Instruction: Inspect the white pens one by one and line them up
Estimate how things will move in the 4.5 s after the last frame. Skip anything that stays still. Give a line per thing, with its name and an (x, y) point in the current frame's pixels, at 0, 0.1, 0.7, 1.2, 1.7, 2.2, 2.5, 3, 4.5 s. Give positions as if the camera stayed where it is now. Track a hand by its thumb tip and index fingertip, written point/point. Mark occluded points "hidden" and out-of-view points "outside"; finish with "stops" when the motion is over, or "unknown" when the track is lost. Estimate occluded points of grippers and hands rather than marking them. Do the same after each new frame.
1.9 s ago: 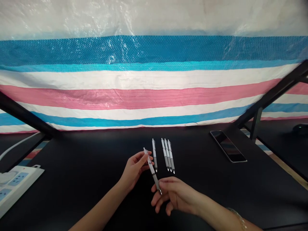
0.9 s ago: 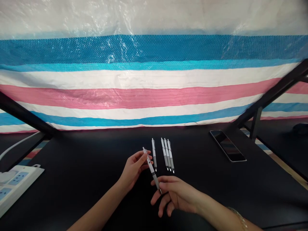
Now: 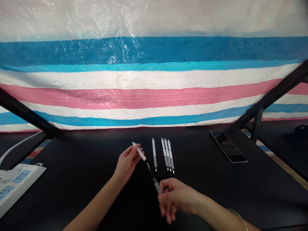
white pen with grey grip: (147, 166) (148, 166) (153, 169) (152, 167) (152, 167) (152, 167) (153, 167) (153, 170) (152, 174)
left hand: (138, 146)/(139, 145) (138, 147)/(140, 145) (151, 158)/(153, 156) (148, 155)/(149, 153) (148, 155)/(149, 153) (147, 155)/(149, 153) (148, 157)/(150, 154) (150, 158)/(150, 149) (150, 158)/(147, 151)
right hand: (159, 200)/(161, 194) (159, 200)/(162, 194) (159, 189)/(162, 190) (159, 183)/(158, 184) (161, 174)/(157, 185) (160, 177)/(160, 188) (160, 177)/(160, 190) (166, 168)/(153, 187) (165, 168)/(153, 188)

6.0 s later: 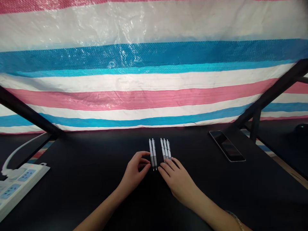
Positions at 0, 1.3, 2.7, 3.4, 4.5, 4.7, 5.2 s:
white pen with grey grip: (164, 153) (148, 168) (150, 171) (149, 172) (148, 174) (145, 170) (147, 174)
left hand: (149, 164)/(150, 155) (143, 156)/(145, 155) (144, 157)/(145, 157) (144, 157)/(145, 157) (141, 155)/(142, 154) (135, 150)/(136, 150) (140, 154)/(141, 155)
right hand: (166, 176)/(157, 169) (155, 187)/(161, 181) (157, 178)/(153, 189) (156, 184)/(153, 189) (154, 200)/(157, 197) stops

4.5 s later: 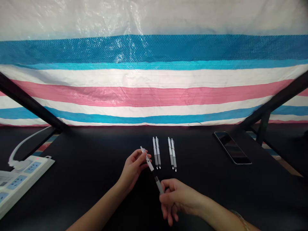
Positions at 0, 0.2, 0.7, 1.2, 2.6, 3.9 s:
left hand: (146, 153)/(147, 152) (140, 148)/(141, 147) (146, 152)/(146, 152) (150, 158)/(151, 159) (149, 156)/(149, 157) (154, 160)/(151, 152)
right hand: (160, 199)/(162, 195) (160, 201)/(162, 196) (160, 199)/(163, 194) (160, 183)/(160, 194) (162, 178)/(159, 189) (164, 180)/(153, 190)

